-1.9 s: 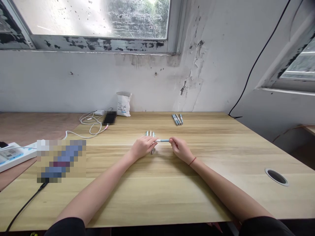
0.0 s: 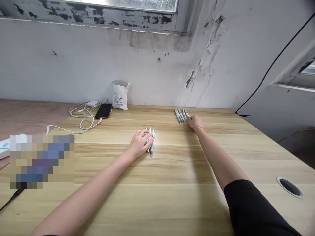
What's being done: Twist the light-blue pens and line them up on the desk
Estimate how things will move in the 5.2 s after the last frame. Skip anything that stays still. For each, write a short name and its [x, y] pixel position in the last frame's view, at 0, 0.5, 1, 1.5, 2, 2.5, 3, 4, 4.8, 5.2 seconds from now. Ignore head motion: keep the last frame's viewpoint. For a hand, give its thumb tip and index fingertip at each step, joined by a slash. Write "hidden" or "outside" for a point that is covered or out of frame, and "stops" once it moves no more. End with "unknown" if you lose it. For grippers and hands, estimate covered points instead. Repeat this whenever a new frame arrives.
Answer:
teal and white pen: [153, 144] [153, 144] [153, 141] [164, 137] [162, 138] [164, 138] [163, 138] [157, 145] stops
left hand: [152, 140]/[154, 136] [150, 138]/[153, 136] [150, 140]/[153, 137] [151, 140]/[153, 133] [152, 139]/[153, 137] [154, 141]/[155, 139] [154, 140]/[155, 138] [160, 148]/[162, 144] [156, 146]/[161, 144] [158, 148]/[165, 144]
right hand: [190, 119]/[189, 121] [189, 120]/[188, 119] [150, 156]/[150, 148] [173, 141]/[171, 139] [173, 140]/[170, 137] [178, 139]/[175, 141] [177, 139]/[173, 139] [168, 146]/[165, 148] [168, 146]/[165, 145] [167, 146]/[166, 145]

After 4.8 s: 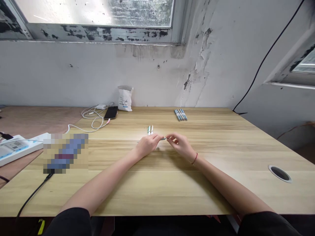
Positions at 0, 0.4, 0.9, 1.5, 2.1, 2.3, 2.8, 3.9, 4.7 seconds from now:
left hand: [158, 140]/[163, 138] [160, 142]/[166, 138] [160, 141]/[163, 137] [160, 143]/[164, 139] [158, 137]/[161, 133] [157, 137]/[159, 134] [157, 136]/[159, 133] [152, 138]/[155, 135] [154, 141]/[157, 138]
right hand: [168, 139]/[166, 139] [167, 139]/[167, 138] [171, 136]/[168, 136] [167, 139]/[165, 139] [171, 135]/[172, 133] [171, 135]/[172, 134] [171, 135]/[171, 134] [169, 138]/[167, 137] [168, 139]/[166, 139]

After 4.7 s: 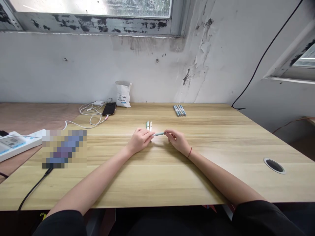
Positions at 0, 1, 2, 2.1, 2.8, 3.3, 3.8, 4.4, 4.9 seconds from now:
teal and white pen: [155, 134] [155, 134] [156, 132] [156, 132] [157, 132] [201, 119] [188, 111] stops
right hand: [167, 134]/[164, 134] [165, 136]/[165, 135] [167, 134]/[165, 135] [167, 134]/[164, 133] [166, 135]/[164, 134] [204, 121]/[204, 124] [191, 114]/[193, 117] [190, 115]/[190, 117] [178, 130]/[177, 131]

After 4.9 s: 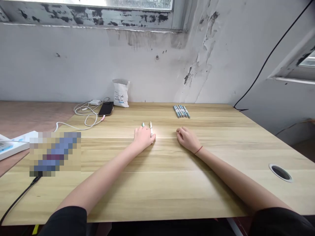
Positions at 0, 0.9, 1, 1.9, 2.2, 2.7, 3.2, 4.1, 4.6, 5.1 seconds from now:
cream and white pen: [151, 131] [160, 138] [161, 137] [161, 140] [160, 140] [157, 140] [156, 141] [156, 141] [154, 136] [153, 129]
left hand: [154, 134]/[149, 137] [162, 140]/[164, 137] [160, 139]/[163, 137] [163, 142]/[165, 140] [162, 142]/[165, 139] [161, 142]/[167, 138] [164, 142]/[164, 140] [161, 142]/[168, 138] [158, 137]/[161, 134] [153, 131]/[158, 126]
right hand: [178, 133]/[177, 134] [170, 139]/[170, 141] [170, 140]/[169, 141] [173, 138]/[171, 141] [171, 139]/[170, 143] [170, 140]/[169, 141] [170, 141]/[168, 141] [171, 139]/[169, 138] [174, 137]/[172, 135] [174, 136]/[173, 135]

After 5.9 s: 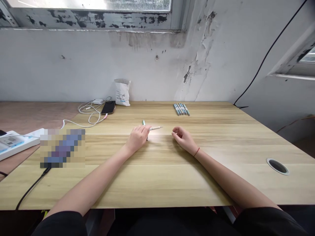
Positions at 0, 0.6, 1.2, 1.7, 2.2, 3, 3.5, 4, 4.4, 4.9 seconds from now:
cream and white pen: [151, 128] [155, 132] [157, 134] [158, 136] stops
left hand: [149, 132]/[151, 127] [153, 135]/[154, 132] [154, 137]/[156, 133] stops
right hand: [173, 133]/[173, 133] [171, 135]/[170, 134] [170, 135]/[168, 134] [170, 137]/[168, 135] [170, 136]/[168, 136] [170, 136]/[169, 138] [168, 137]/[169, 133] [169, 137]/[168, 137] stops

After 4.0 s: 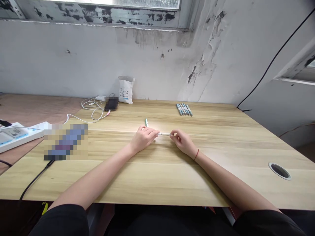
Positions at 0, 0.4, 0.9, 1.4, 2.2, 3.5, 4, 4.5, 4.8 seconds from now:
cream and white pen: [160, 134] [160, 134] [161, 135] [162, 135] [200, 119] [193, 110] stops
mint-green and white pen: [147, 125] [147, 125] [147, 125] [147, 125] [147, 125] [147, 125] [146, 126] [149, 120] [157, 121]
left hand: [156, 136]/[159, 133] [156, 136]/[159, 134] [156, 136]/[159, 134] [155, 135]/[160, 134] [150, 131]/[150, 124] [147, 133]/[148, 134] [148, 134]/[148, 134] [149, 129]/[149, 130] [157, 132]/[155, 132]
right hand: [172, 136]/[171, 136] [172, 136]/[170, 137] [172, 137]/[170, 138] [170, 138]/[168, 137] [204, 123]/[203, 127] unknown

